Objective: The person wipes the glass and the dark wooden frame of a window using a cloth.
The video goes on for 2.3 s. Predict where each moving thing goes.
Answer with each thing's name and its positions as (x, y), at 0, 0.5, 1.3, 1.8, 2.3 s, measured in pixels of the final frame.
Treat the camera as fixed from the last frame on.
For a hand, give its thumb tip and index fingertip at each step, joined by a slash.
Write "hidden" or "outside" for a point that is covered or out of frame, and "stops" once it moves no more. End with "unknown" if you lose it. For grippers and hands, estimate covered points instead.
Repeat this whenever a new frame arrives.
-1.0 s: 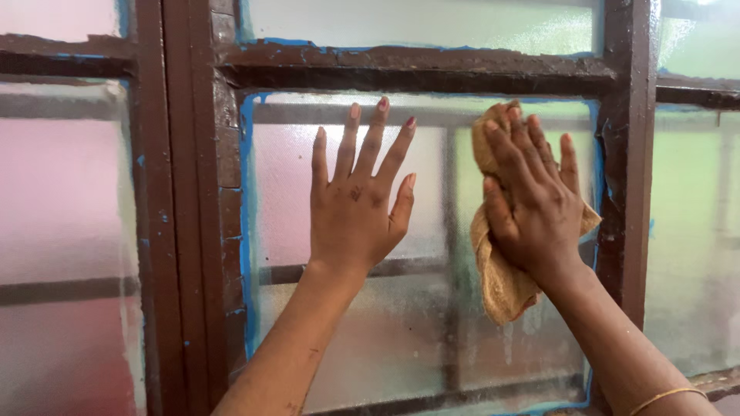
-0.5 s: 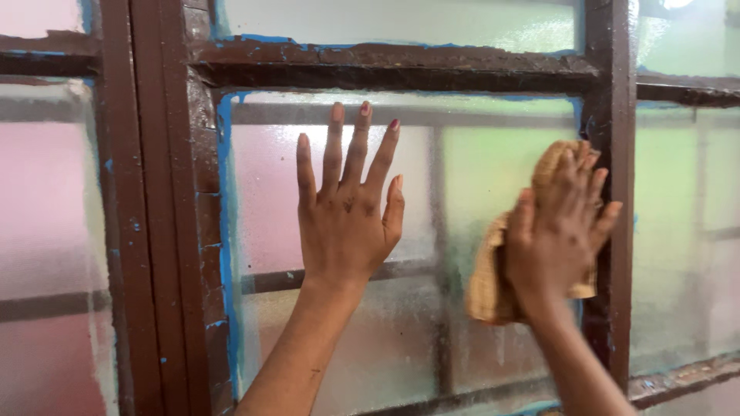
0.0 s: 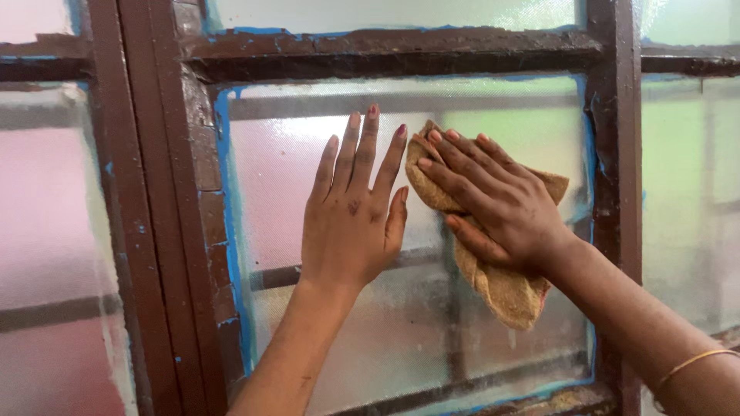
tan cleaning cloth: (488, 220) (538, 232) (551, 292) (557, 331) (572, 342)
left hand: (401, 188)/(405, 126) (400, 213)/(409, 157) (397, 240)/(407, 187) stops
right hand: (446, 213)/(422, 157) (526, 191)/(566, 143) (531, 264)/(533, 215) (548, 300)/(546, 258) (566, 309)/(575, 269)

